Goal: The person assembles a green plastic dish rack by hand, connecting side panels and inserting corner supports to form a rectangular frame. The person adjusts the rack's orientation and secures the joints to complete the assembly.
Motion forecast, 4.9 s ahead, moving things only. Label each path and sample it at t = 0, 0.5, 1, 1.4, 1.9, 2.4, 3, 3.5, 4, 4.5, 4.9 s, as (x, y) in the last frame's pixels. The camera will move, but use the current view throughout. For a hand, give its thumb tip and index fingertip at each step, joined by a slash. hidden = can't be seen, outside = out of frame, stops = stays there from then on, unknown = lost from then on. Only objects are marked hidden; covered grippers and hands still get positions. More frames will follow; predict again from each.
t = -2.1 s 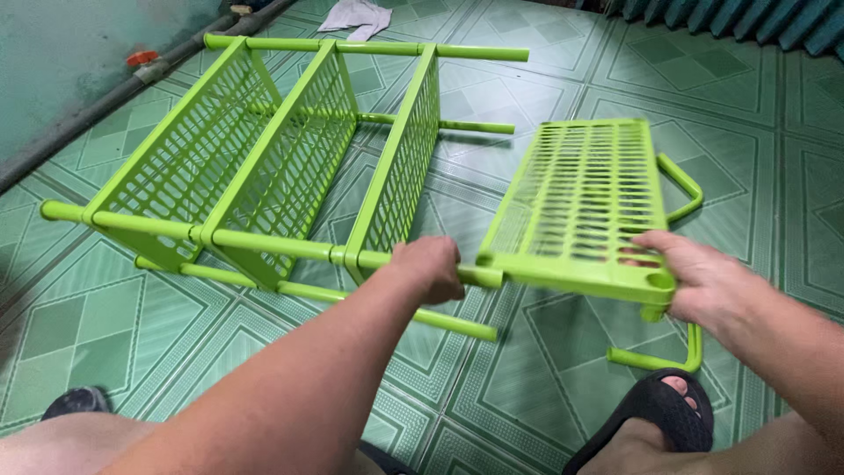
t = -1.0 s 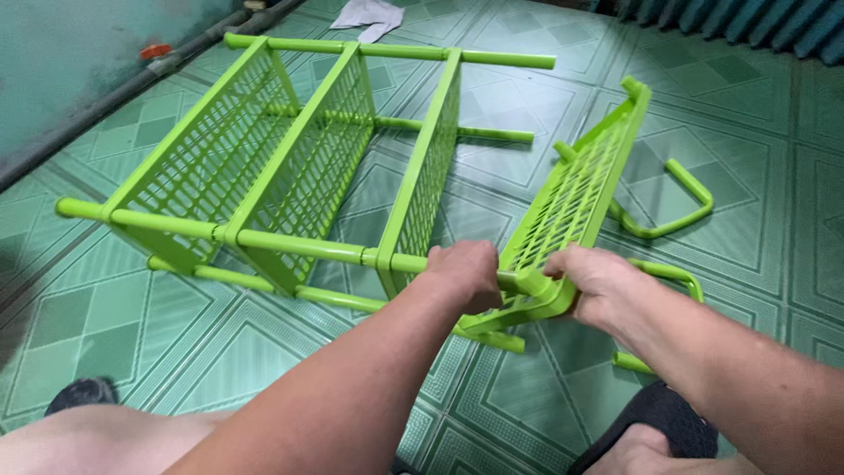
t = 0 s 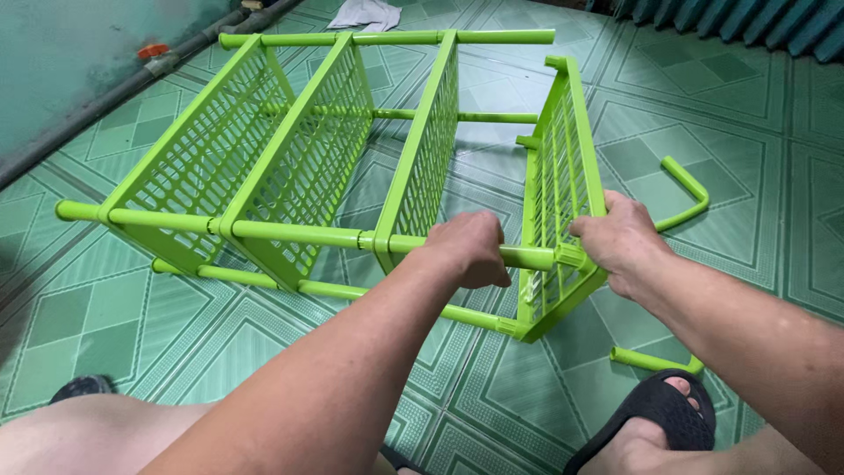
green plastic rack frame: (310, 158) (305, 157) (306, 156) (304, 157) (305, 154) (305, 153) (305, 156) (310, 155) (310, 161) (308, 169) (310, 177)
green perforated shelf panel: (562, 198) (560, 197) (561, 201) (561, 201) (570, 195) (564, 192) (578, 180) (584, 165) (582, 173) (579, 192) (571, 210)
left hand: (507, 287)/(496, 258) (502, 283)/(493, 252) (501, 285)/(493, 254) (500, 286)/(490, 254) (566, 256)/(491, 242) (573, 247)/(507, 243) (588, 253)/(506, 248) (587, 258)/(512, 263) (583, 265)/(511, 262) (580, 288)/(506, 282) (569, 320)/(504, 294)
right hand: (571, 225)/(569, 207) (568, 219)/(586, 182) (595, 199)/(558, 213) (592, 201)/(568, 222) (592, 176)/(570, 185) (588, 176)/(569, 184) (608, 182)/(590, 180) (605, 185)/(601, 177) (605, 192)/(595, 183) (599, 217)/(587, 207) (584, 248)/(573, 239)

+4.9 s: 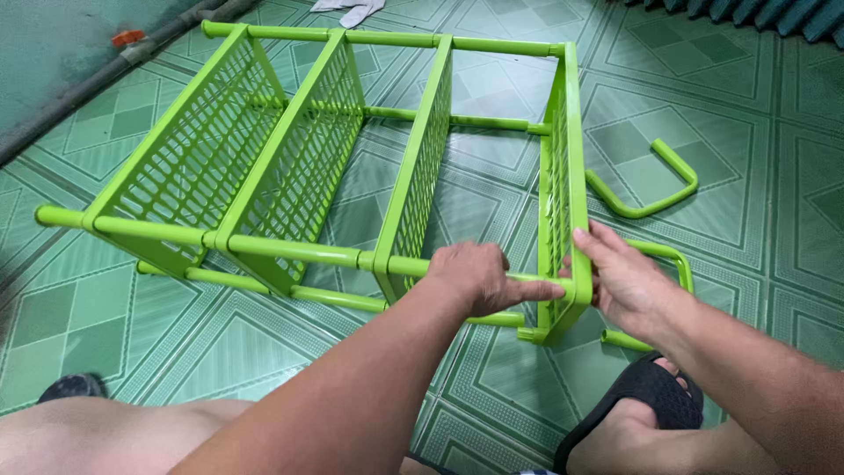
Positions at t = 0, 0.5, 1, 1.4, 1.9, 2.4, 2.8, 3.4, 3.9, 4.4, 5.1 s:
green plastic rack frame: (298, 161) (297, 163) (294, 153) (284, 155) (285, 154) (274, 146) (253, 144) (252, 136) (249, 129) (258, 130) (258, 132)
green perforated shelf panel: (563, 191) (555, 195) (563, 190) (563, 193) (566, 189) (562, 178) (571, 173) (564, 167) (573, 162) (576, 160) (569, 163)
left hand: (562, 300)/(497, 276) (530, 342)/(490, 307) (593, 305)/(500, 275) (611, 294)/(510, 276) (606, 297)/(521, 277) (610, 254)/(525, 234) (623, 178)/(529, 150) (533, 310)/(515, 270) (559, 312)/(512, 281) (541, 321)/(517, 280) (540, 300)/(520, 271)
right hand: (576, 229)/(565, 220) (564, 258)/(550, 246) (577, 194)/(551, 222) (575, 175)/(538, 210) (571, 170)/(524, 198) (613, 210)/(582, 221) (541, 289)/(530, 291) (540, 286)/(527, 281) (555, 286)/(544, 287) (554, 272)/(565, 236) (541, 256)/(555, 263)

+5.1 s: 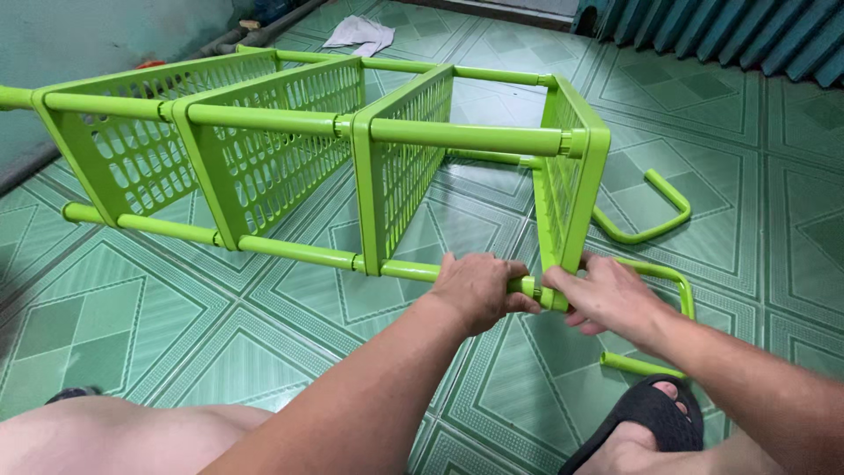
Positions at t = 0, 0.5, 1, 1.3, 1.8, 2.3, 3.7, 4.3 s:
green plastic rack frame: (280, 148) (278, 141) (276, 136) (278, 135) (266, 140) (260, 136) (311, 83) (314, 93)
green perforated shelf panel: (567, 185) (574, 177) (576, 173) (579, 172) (563, 184) (564, 183) (603, 131) (596, 123)
left hand: (540, 313)/(520, 286) (528, 328)/(512, 300) (540, 297)/(518, 274) (545, 295)/(519, 277) (579, 314)/(500, 309) (563, 301)/(513, 286) unknown
right hand: (541, 270)/(554, 280) (558, 261)/(577, 282) (559, 248)/(572, 266) (557, 249)/(566, 267) (529, 254)/(550, 289) (520, 244)/(543, 291) (580, 179)/(618, 170) (579, 157)/(593, 158)

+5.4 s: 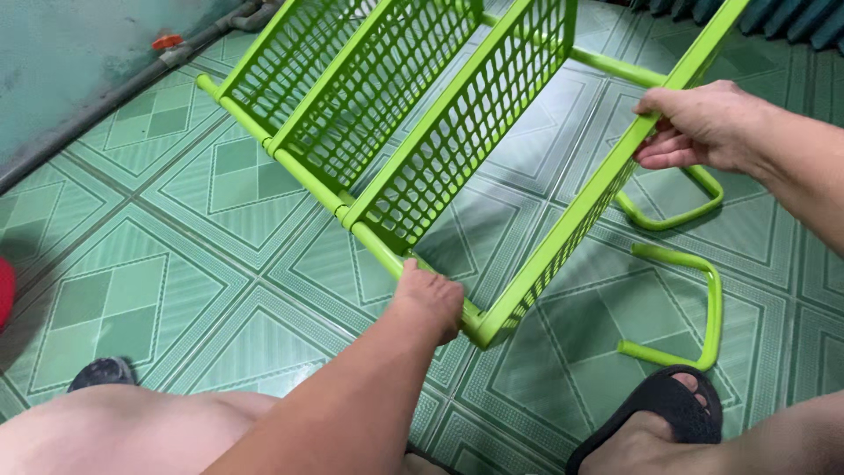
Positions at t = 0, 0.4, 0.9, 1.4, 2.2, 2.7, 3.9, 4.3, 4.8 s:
green plastic rack frame: (382, 92) (332, 143) (340, 144) (347, 130) (299, 160) (298, 168) (265, 143) (253, 117) (249, 82)
green perforated shelf panel: (607, 178) (557, 224) (572, 219) (598, 204) (626, 165) (585, 156) (586, 145) (589, 121) (601, 85)
left hand: (445, 316)/(446, 313) (469, 360)/(470, 329) (477, 330)/(461, 295) (502, 269)/(497, 252) (720, 136)/(588, 148) (704, 190)/(581, 183) (607, 278)/(544, 245) (632, 263)/(540, 251) (646, 214)/(553, 195)
right hand: (637, 111)/(639, 127) (530, 235)/(519, 219) (546, 358)/(521, 308) (591, 312)/(572, 261) (650, 187)/(667, 136) (595, 232)/(648, 137) (595, 160)/(593, 136) (626, 114)/(577, 127) (637, 30)/(549, 94)

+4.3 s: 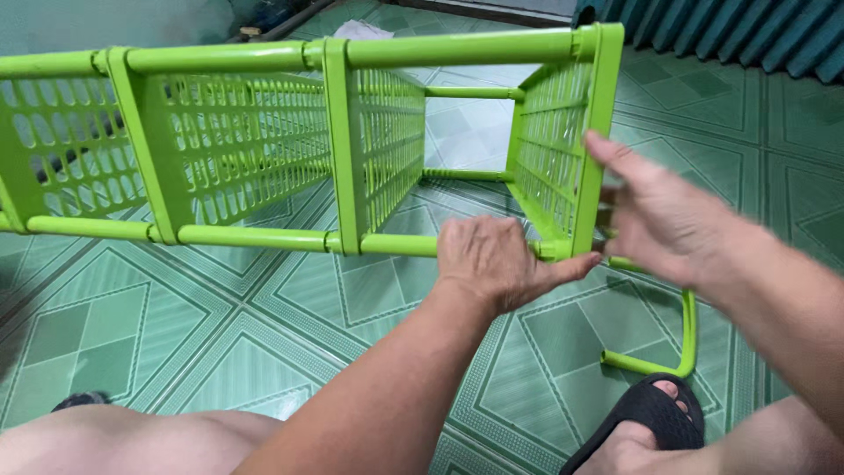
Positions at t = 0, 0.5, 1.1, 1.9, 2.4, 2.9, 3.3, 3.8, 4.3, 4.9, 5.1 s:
green plastic rack frame: (244, 139) (240, 106) (241, 103) (260, 124) (256, 114) (261, 148) (301, 214) (306, 220) stops
green perforated shelf panel: (561, 139) (567, 107) (566, 105) (574, 117) (575, 114) (575, 122) (557, 207) stops
left hand: (605, 270)/(521, 262) (614, 223)/(531, 208) (603, 229)/(520, 215) (516, 235)/(503, 225) (511, 214)/(508, 210) (558, 220)/(534, 190) (480, 277)/(458, 223) (440, 288)/(415, 275) (435, 289)/(413, 287) stops
right hand: (592, 132)/(550, 144) (595, 58)/(521, 114) (556, 158)/(535, 148) (559, 181)/(550, 171) (564, 183)/(560, 173) (571, 203)/(564, 193) (568, 309)/(569, 298) (604, 318)/(589, 306) (574, 279)/(584, 244) (579, 283)/(590, 252) (577, 281)/(591, 252)

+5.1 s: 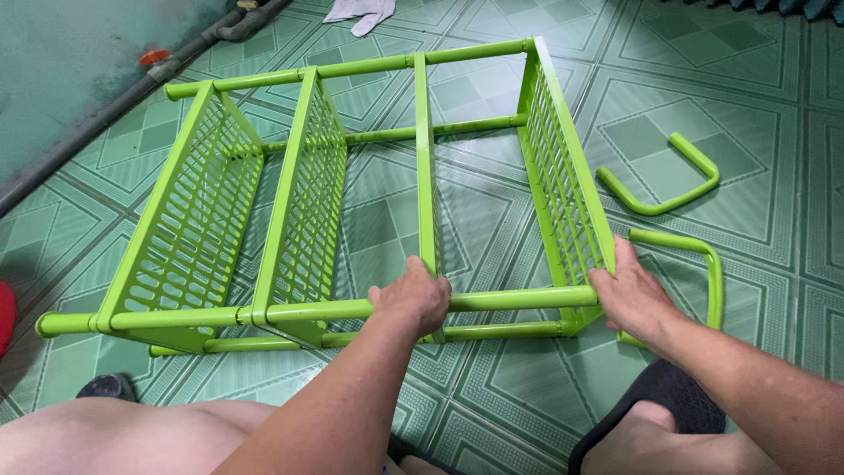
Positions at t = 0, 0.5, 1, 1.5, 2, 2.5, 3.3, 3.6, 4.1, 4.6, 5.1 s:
green plastic rack frame: (306, 208) (306, 210) (308, 209) (307, 210) (307, 211) (306, 201) (287, 174) (283, 125) (262, 117) (277, 130) (261, 129)
green perforated shelf panel: (563, 190) (564, 190) (564, 190) (563, 189) (563, 191) (562, 187) (513, 170) (472, 167) (370, 201) (388, 206) (394, 221)
green U-shaped handle: (715, 293) (715, 293) (715, 293) (715, 293) (715, 293) (715, 293) (715, 293) (715, 293) (715, 293) (654, 284) (593, 232)
left hand: (442, 282)/(418, 279) (443, 283)/(418, 280) (444, 282)/(418, 280) (443, 283)/(418, 279) (442, 285)/(418, 281) (435, 281)/(416, 271) (506, 303)/(482, 224) (405, 272)/(404, 225) (342, 225)/(322, 176) (365, 224)/(345, 198) (415, 225)/(396, 186)
right hand: (592, 268)/(608, 235) (595, 270)/(608, 235) (600, 272)/(610, 238) (599, 273)/(609, 238) (597, 272)/(609, 238) (587, 270)/(596, 239) (633, 360)/(635, 359) (622, 362)/(625, 358) (642, 316)/(659, 304) (649, 298)/(656, 303) (575, 232)/(576, 226)

